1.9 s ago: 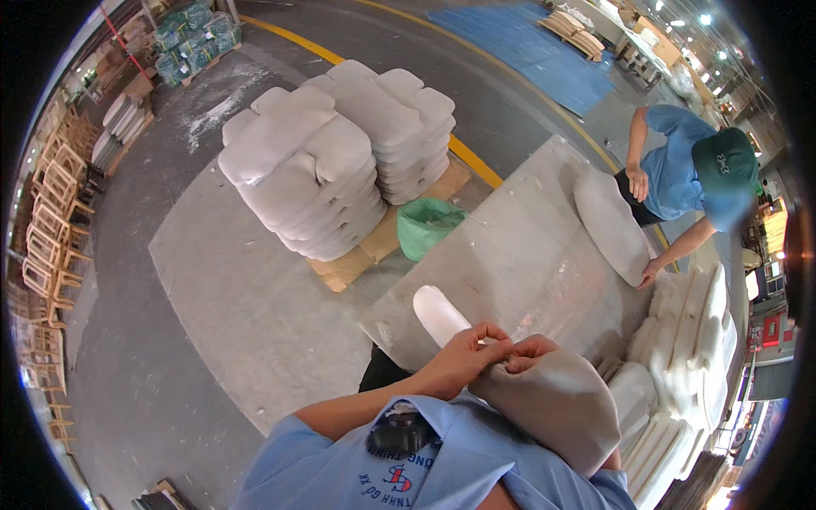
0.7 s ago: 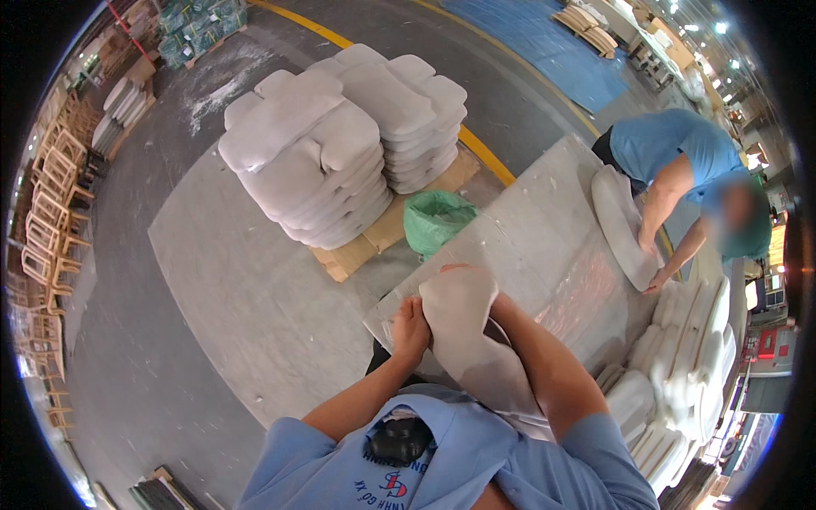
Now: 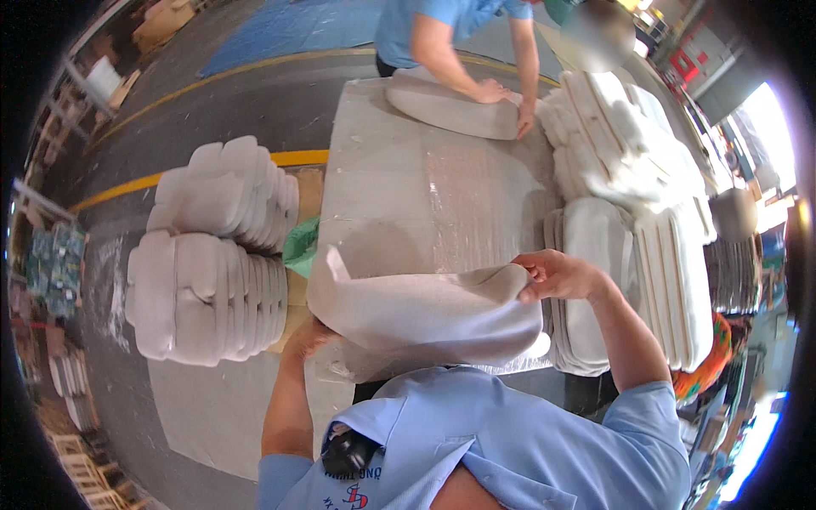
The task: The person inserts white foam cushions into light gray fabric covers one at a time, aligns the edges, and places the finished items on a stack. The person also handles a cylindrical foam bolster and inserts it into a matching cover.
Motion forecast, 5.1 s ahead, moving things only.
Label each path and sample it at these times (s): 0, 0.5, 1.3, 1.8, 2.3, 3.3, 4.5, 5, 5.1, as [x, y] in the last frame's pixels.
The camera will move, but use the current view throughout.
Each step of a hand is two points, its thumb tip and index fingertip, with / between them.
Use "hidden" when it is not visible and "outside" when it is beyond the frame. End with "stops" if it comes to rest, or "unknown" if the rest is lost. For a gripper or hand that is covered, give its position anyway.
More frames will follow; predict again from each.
light gray fabric cover: [427, 314] [424, 293] [432, 297] [365, 316] [350, 325] [370, 382] [340, 373] [332, 376] [366, 341]
left hand: [347, 332]/[338, 300] [353, 324]/[356, 313] [360, 314]/[365, 299] [333, 306]/[338, 295] [293, 271]/[297, 266] [331, 393]/[346, 380] [375, 371]/[375, 373] [366, 335]/[377, 340] [416, 299]/[424, 303]
right hand: [517, 292]/[504, 278] [540, 315]/[553, 314] [544, 331]/[550, 319] [478, 380]/[483, 372] [432, 398]/[441, 389] [422, 396]/[397, 359] [415, 398]/[421, 402] [405, 398]/[410, 403] [412, 395]/[417, 400]

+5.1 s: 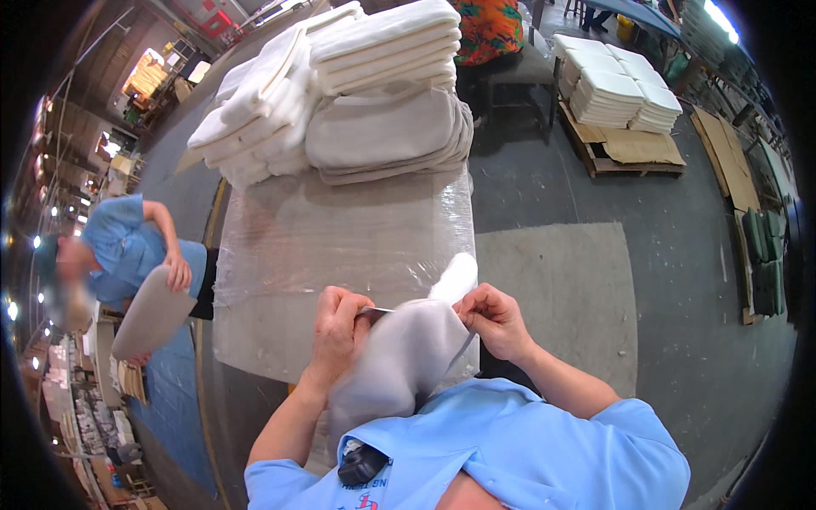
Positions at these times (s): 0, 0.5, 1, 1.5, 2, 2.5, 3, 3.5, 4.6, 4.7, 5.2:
light gray fabric cover: [398, 361] [386, 363] [387, 354] [392, 357] [403, 360] [395, 350] [401, 354] [430, 328] [413, 313] [417, 312] [437, 327]
left hand: [361, 315]/[363, 307] [433, 304]/[438, 311] [441, 303]/[440, 314] [441, 330]/[442, 332] [448, 336]/[459, 334] [446, 309]/[440, 320] [448, 311]/[430, 317] [460, 286]/[471, 270] [455, 265]/[451, 276] [459, 266]/[457, 276] [481, 276]/[471, 282]
right hand: [459, 316]/[463, 311] [445, 308]/[446, 297] [455, 327]/[440, 325] [456, 316]/[450, 322] [454, 315]/[448, 318] [454, 313]/[452, 320] [451, 312]/[446, 323] [458, 290]/[449, 288] [457, 274]/[451, 285] [460, 273]/[454, 284] [488, 286]/[478, 296]

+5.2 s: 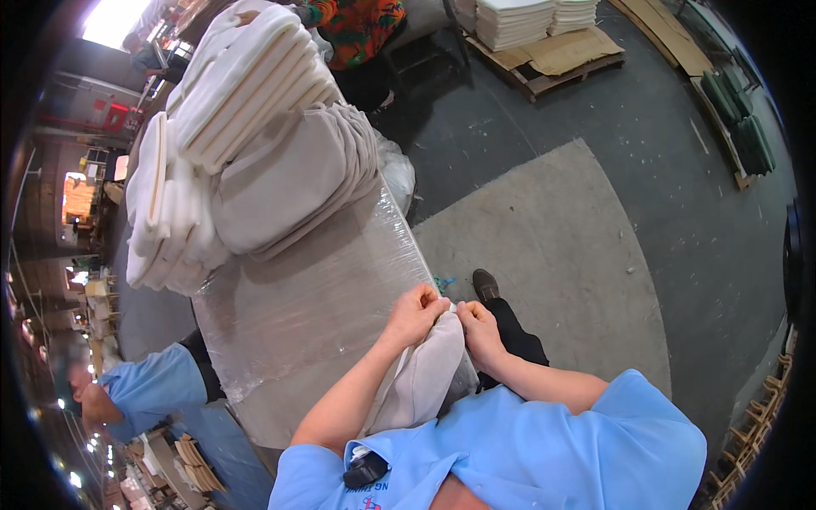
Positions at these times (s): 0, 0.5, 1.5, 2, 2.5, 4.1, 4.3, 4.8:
light gray fabric cover: [421, 372] [430, 372] [440, 366] [438, 374] [407, 431] [407, 426] [403, 428] [291, 390]
left hand: [446, 300]/[440, 308] [459, 301]/[450, 307] [417, 354]/[416, 363] [411, 352]/[409, 354] [348, 439]/[345, 432] unknown
right hand: [459, 302]/[454, 317] [465, 282]/[444, 299] [461, 267]/[449, 286] [460, 260]/[437, 284] [460, 258]/[456, 241] [464, 388]/[416, 396] [447, 385]/[408, 391] [381, 361]/[359, 338]

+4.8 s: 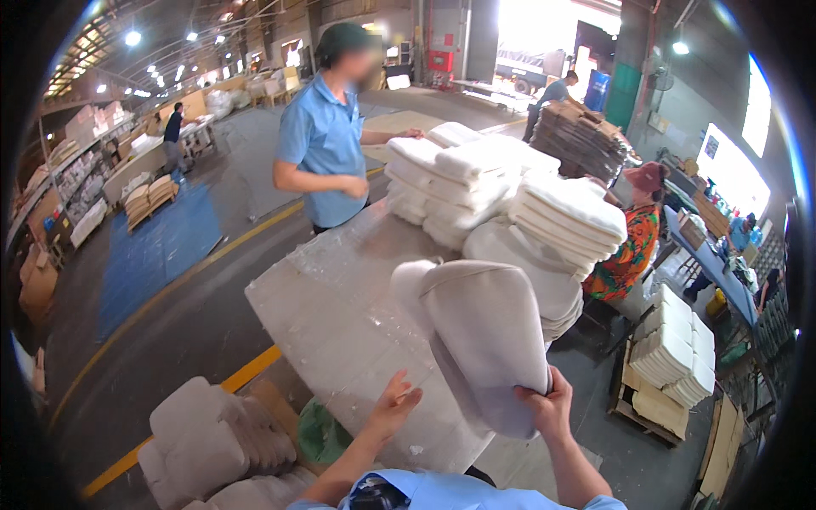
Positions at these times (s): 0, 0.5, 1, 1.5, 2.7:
light gray fabric cover: [482, 342] [480, 393] [444, 444] [457, 456] [464, 460]
left hand: [416, 386]/[405, 370] [461, 361]/[463, 365] [440, 423]/[429, 422] [473, 431]/[463, 438] [469, 437]/[471, 434]
right hand: [520, 393]/[529, 373] [457, 445]/[453, 425] [435, 477]/[427, 465] [512, 419]/[508, 417] [491, 432]/[489, 434]

